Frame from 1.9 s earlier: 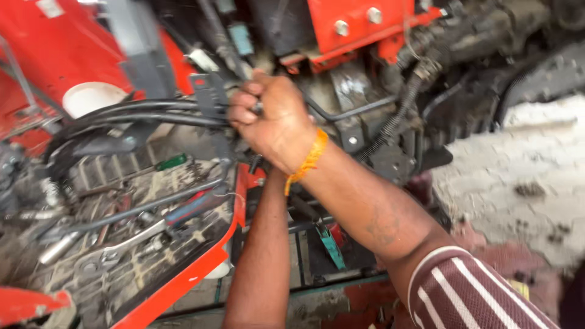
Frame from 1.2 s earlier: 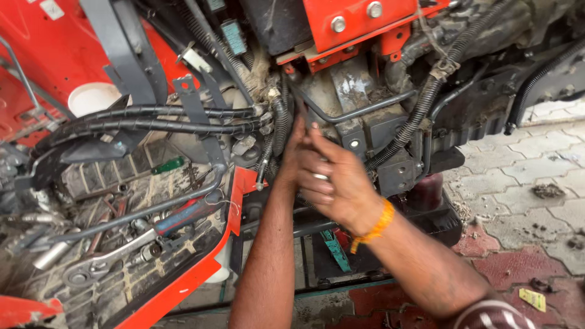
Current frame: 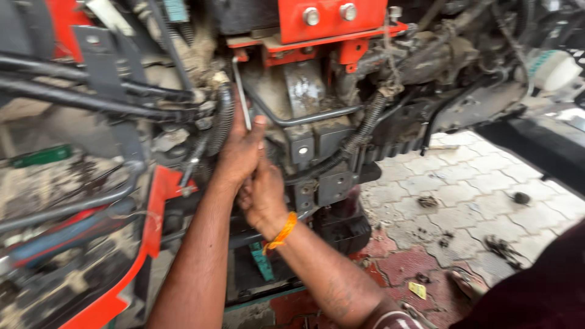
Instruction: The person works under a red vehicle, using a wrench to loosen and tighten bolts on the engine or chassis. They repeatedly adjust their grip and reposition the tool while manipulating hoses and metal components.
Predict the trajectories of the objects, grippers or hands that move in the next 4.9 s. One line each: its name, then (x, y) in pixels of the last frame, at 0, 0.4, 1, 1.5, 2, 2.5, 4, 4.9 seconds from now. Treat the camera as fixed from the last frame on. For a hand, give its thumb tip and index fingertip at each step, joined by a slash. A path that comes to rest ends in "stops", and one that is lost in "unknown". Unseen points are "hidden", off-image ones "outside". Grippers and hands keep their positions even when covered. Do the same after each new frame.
long silver ring wrench: (245, 111) (249, 102) (256, 118) (250, 121) (241, 127) (246, 124) (243, 172) (185, 92)
left hand: (266, 116)/(234, 83) (260, 109)/(250, 107) (258, 105)/(252, 97) (223, 116)/(254, 103) (226, 125)/(251, 109) (235, 104)/(240, 78) (199, 164)/(241, 132) (176, 56)/(230, 39)
right hand: (266, 145)/(253, 172) (268, 141)/(256, 172) (275, 134)/(264, 156) (262, 130)/(248, 146) (227, 147)/(220, 144) (207, 176)/(235, 172) (218, 161)/(238, 165) (165, 110)/(171, 93)

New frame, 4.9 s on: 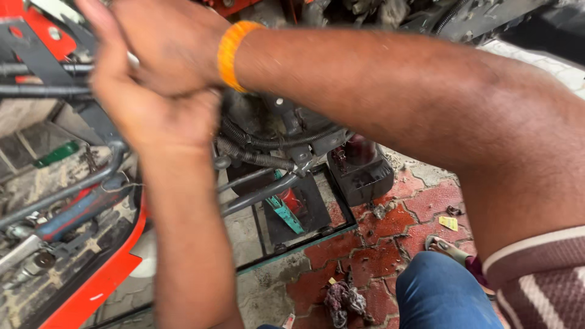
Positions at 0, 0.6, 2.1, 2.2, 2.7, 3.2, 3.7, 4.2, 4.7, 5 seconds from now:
long silver ring wrench: (133, 60) (67, 47) (322, 221) (326, 216) (329, 214) (352, 221) (315, 92) (236, 80) (223, 72) (225, 71)
left hand: (96, 22)/outside (281, 134)/(271, 116) (294, 155)/(268, 150) (294, 157)/(269, 150) (298, 159)/(272, 150) (299, 143)/(282, 145) (260, 84)/(236, 64) (220, 90)/(214, 44) (200, 103)/(217, 56) (203, 103)/(217, 52)
right hand: (126, 83)/(127, 66) (61, 70)/(38, 20) (310, 224)/(331, 231) (312, 216)/(322, 221) (311, 212)/(324, 223) (382, 211)/(402, 216) (378, 133)/(393, 143) (250, 132)/(266, 127) (235, 122)/(254, 123) (233, 117)/(256, 118)

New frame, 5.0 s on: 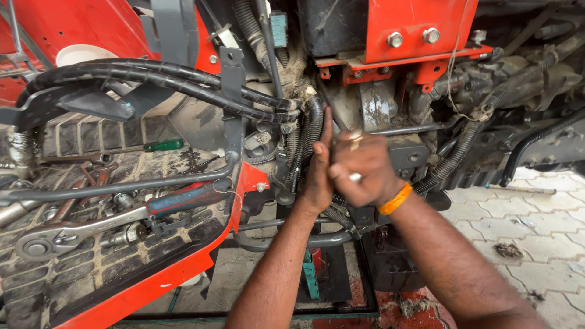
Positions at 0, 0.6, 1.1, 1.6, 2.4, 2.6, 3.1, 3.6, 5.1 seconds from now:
long silver ring wrench: (341, 130) (324, 134) (312, 142) (310, 144) (288, 50) (274, 62) (348, 115) (342, 125) (316, 128)
left hand: (312, 149)/(326, 111) (289, 151)/(323, 117) (266, 145)/(315, 105) (286, 151)/(307, 115) (319, 50)/(314, 43) (287, 49)/(295, 47) (307, 137)/(335, 116) (335, 152)/(334, 116) (260, 167)/(308, 152)
right hand: (334, 169)/(350, 175) (307, 190)/(315, 182) (289, 154)/(297, 162) (289, 150)/(301, 159) (256, 47)/(280, 63) (254, 52)/(273, 71) (367, 148)/(372, 161) (344, 173)/(353, 174) (292, 176)/(305, 176)

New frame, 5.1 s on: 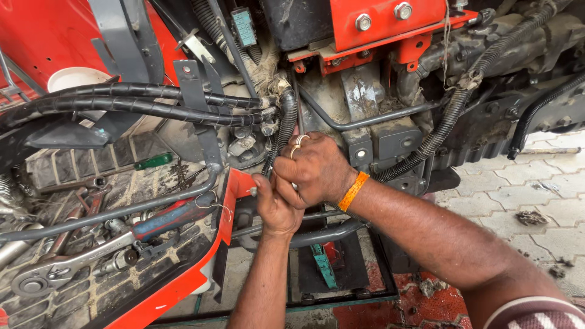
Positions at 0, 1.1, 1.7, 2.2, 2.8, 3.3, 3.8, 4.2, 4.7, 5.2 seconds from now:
long silver ring wrench: (300, 123) (299, 123) (302, 122) (305, 121) (301, 92) (296, 60) (324, 131) (325, 133) (310, 134) (309, 135)
left hand: (248, 171)/(299, 148) (251, 171)/(293, 146) (271, 176)/(301, 143) (297, 175)/(295, 150) (221, 12)/outside (356, 161)/(343, 135) (342, 181)/(326, 136) (329, 187)/(311, 139) (294, 206)/(296, 155) (325, 196)/(289, 149)
right hand: (282, 176)/(295, 174) (280, 188)/(284, 180) (286, 189)/(291, 178) (299, 191)/(294, 175) (223, 39)/(231, 37) (308, 61)/(305, 47) (331, 177)/(356, 177) (325, 182)/(344, 179) (291, 187)/(306, 186) (288, 185)/(298, 182)

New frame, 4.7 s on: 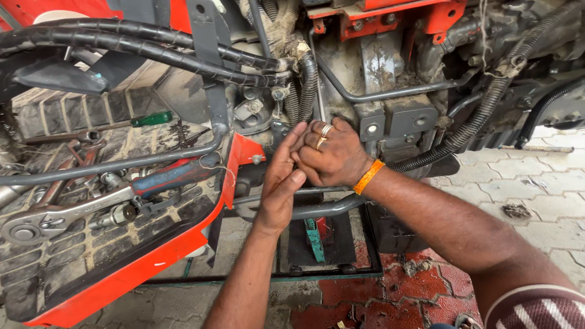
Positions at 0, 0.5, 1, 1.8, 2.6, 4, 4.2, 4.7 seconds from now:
long silver ring wrench: (321, 102) (318, 104) (319, 109) (318, 102) hidden (344, 87) (337, 100) (333, 83)
left hand: (300, 173)/(304, 123) (331, 167)/(298, 116) (328, 136)/(297, 84) (361, 113)/(276, 88) (346, 87)/(308, 43) (310, 114)/(317, 82) (313, 112)/(315, 89) (312, 106)/(313, 77)
right hand: (296, 156)/(311, 156) (292, 155)/(303, 152) (302, 165)/(298, 148) (314, 112)/(309, 96) (255, 14)/(259, 10) (348, 132)/(368, 137) (330, 148)/(346, 154) (316, 132)/(335, 138)

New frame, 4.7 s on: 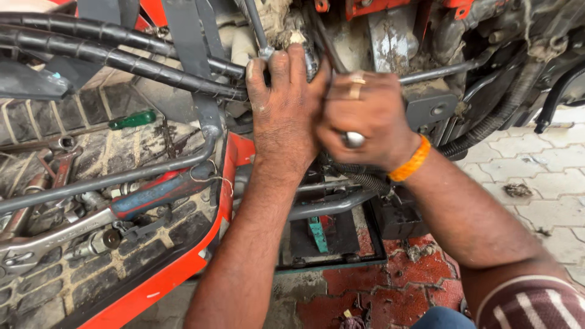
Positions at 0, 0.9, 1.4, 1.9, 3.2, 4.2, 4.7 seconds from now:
long silver ring wrench: (338, 69) (311, 87) (320, 111) (328, 103) (360, 93) (343, 129) (334, 91)
left hand: (313, 95)/(313, 62) (309, 85)/(295, 29) (316, 75)/(290, 54) (323, 75)/(291, 53) (351, 65)/(329, 26) (318, 93)/(332, 52) (335, 113)/(309, 76)
right hand: (320, 126)/(343, 133) (307, 163)/(301, 157) (317, 158)/(309, 148) (322, 156)/(331, 120) (367, 146)/(400, 148) (327, 141)/(339, 138) (313, 125)/(338, 128)

